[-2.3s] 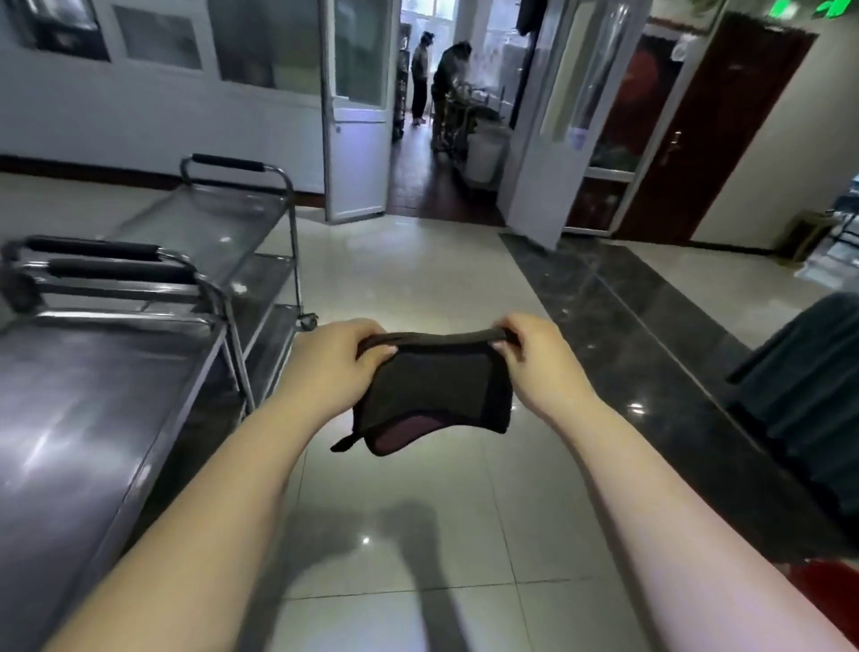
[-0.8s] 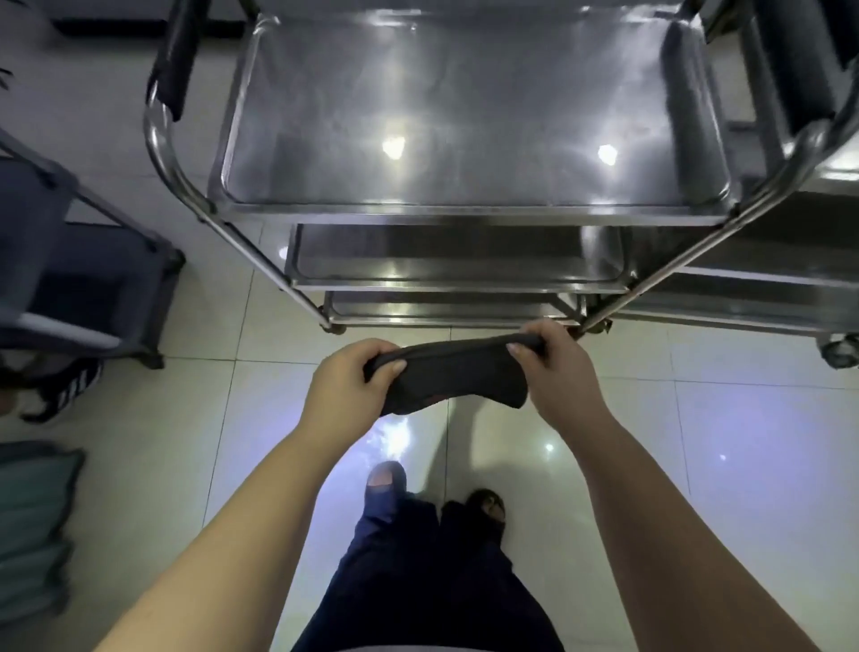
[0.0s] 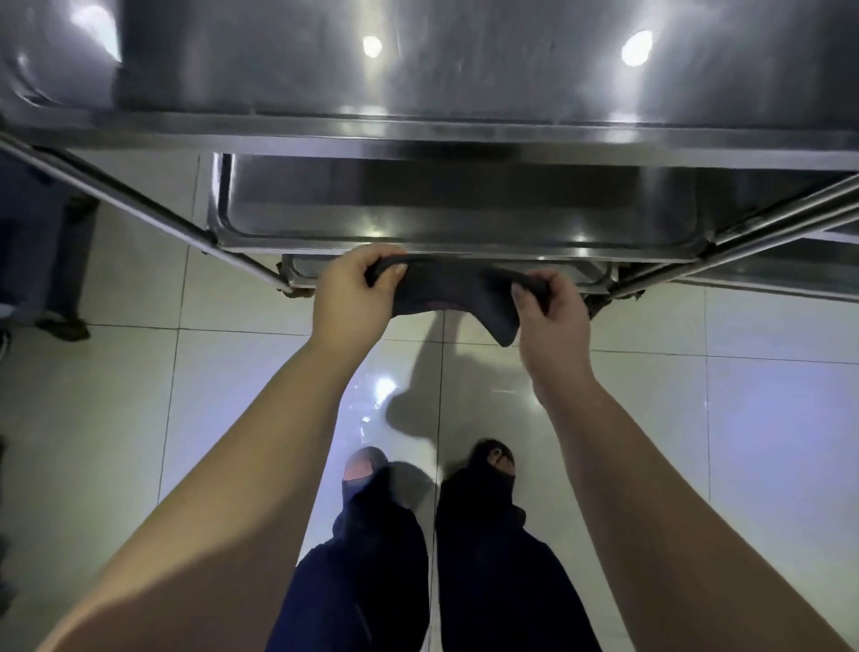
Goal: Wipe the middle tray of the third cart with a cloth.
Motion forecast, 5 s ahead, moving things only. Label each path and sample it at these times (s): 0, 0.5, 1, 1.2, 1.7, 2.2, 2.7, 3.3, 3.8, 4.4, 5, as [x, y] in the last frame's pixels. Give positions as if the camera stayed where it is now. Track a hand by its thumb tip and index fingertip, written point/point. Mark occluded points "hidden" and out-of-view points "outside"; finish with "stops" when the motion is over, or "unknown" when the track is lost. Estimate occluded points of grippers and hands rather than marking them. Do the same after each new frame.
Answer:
black cleaning cloth: [456, 289] [461, 258] [491, 216] [490, 228] [523, 217] [614, 208] [661, 200] [649, 215] [643, 143] [652, 218] [383, 213]
left hand: [394, 264]/[405, 255] [427, 220]/[430, 221] [458, 225]/[464, 211] [469, 241]/[470, 219] [479, 190]/[476, 164] [522, 193]/[525, 156] [523, 193]/[528, 157] [524, 194]/[528, 158] [524, 195]/[530, 157] [525, 196]/[529, 159] [352, 170]/[360, 141]
right hand: [517, 285]/[518, 278] [523, 222]/[524, 221] [551, 234]/[540, 218] [535, 242]/[522, 227] [476, 211]/[491, 176] [571, 197]/[599, 165] [619, 190]/[647, 161] [606, 212]/[629, 179] [600, 137]/[624, 106] [608, 216]/[627, 183] [330, 231]/[340, 192]

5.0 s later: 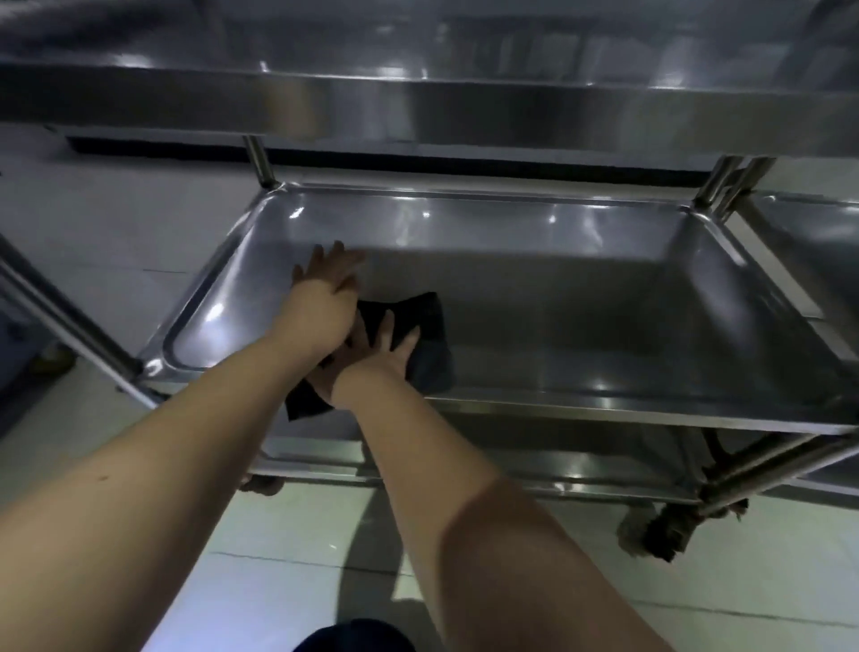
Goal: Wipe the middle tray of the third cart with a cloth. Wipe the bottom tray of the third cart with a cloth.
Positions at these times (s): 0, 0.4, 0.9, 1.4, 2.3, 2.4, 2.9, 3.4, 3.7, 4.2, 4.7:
black cleaning cloth: [383, 352] [361, 355] [243, 291] [237, 352] [309, 345] [318, 340] [323, 342] [493, 498] [536, 545] [539, 536] [582, 447]
left hand: [347, 277]/[363, 250] [409, 339]/[394, 305] [298, 280]/[281, 253] [292, 352]/[279, 310] [358, 339]/[352, 308] [327, 322]/[332, 301] [299, 373]/[301, 326] [442, 476]/[451, 447] [489, 526]/[500, 512] [503, 519]/[514, 515] [555, 468]/[561, 447]
right hand: [304, 366]/[330, 325] [419, 315]/[421, 291] [396, 333]/[399, 299] [396, 334]/[400, 300] [399, 322]/[403, 298] [354, 366]/[363, 331] [352, 297]/[353, 301] [521, 498]/[533, 454] [564, 549]/[571, 527] [569, 529]/[569, 526] [617, 472]/[610, 452]

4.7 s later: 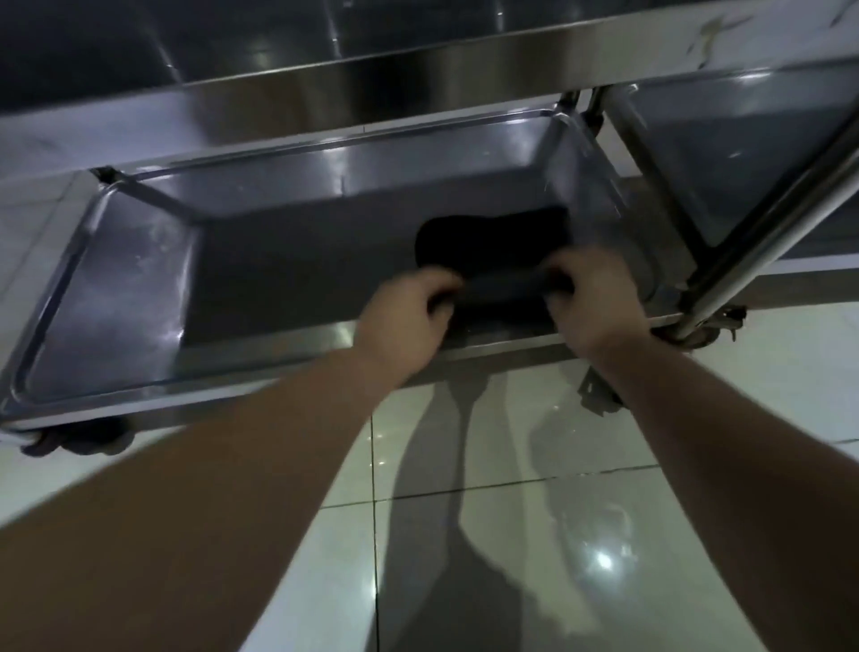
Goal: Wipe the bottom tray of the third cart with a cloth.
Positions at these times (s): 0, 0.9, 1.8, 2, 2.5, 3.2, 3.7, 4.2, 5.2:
black cleaning cloth: [494, 269] [469, 219] [588, 271] [493, 291] [586, 271] [554, 213] [555, 278] [558, 256] [571, 261]
left hand: [451, 307]/[460, 275] [390, 291]/[385, 256] [392, 287]/[389, 251] [390, 290]/[389, 252] [392, 287]/[390, 252] [392, 286]/[390, 251] [394, 277]/[388, 248] [452, 273]/[448, 236] [452, 269]/[450, 233]
right hand: [553, 296]/[540, 270] [417, 239]/[436, 199] [535, 296]/[550, 246] [437, 327]/[450, 271] [544, 303]/[549, 250] [509, 231]/[525, 192] [509, 309]/[516, 257] [509, 275]/[516, 229] [523, 289]/[531, 240]

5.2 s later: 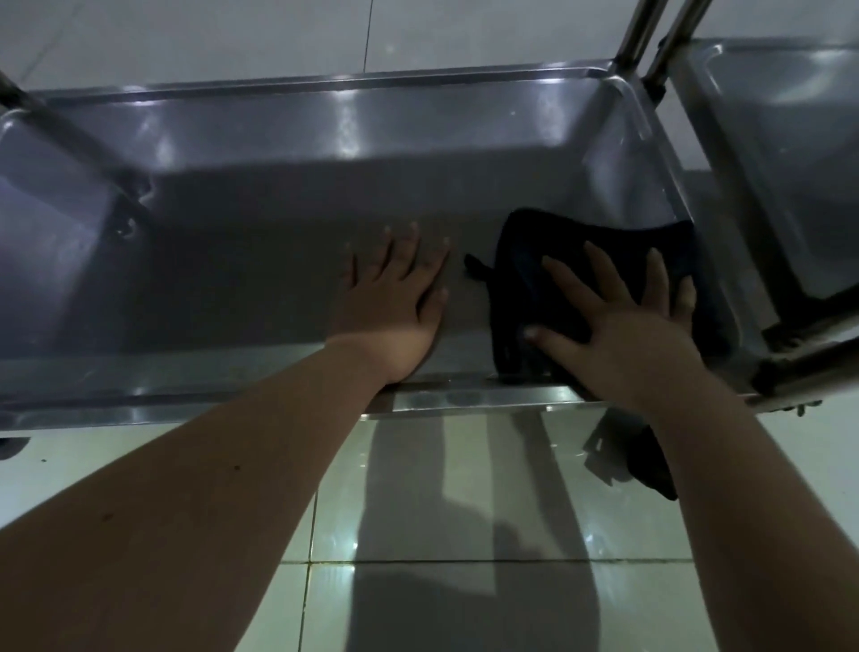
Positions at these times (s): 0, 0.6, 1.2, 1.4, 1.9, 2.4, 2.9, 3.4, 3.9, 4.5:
black cleaning cloth: [607, 298] [585, 182] [631, 315] [496, 328] [255, 327] [158, 332] [162, 340] outside outside outside
left hand: [439, 285]/[443, 232] [439, 285]/[442, 233] [428, 274]/[437, 234] [333, 232]/[347, 198] [251, 305]/[258, 270] [250, 325]/[218, 270] [243, 350]/[230, 284] [41, 353]/[32, 285] [41, 355]/[31, 281] [40, 348]/[20, 264]
right hand: [533, 330]/[554, 257] [518, 194]/[545, 149] [559, 343]/[583, 276] [421, 368]/[448, 294] [348, 328]/[374, 280] [352, 349]/[372, 292] [260, 323]/[276, 271] [239, 345]/[259, 286] [129, 353]/[134, 297] [101, 360]/[130, 298]

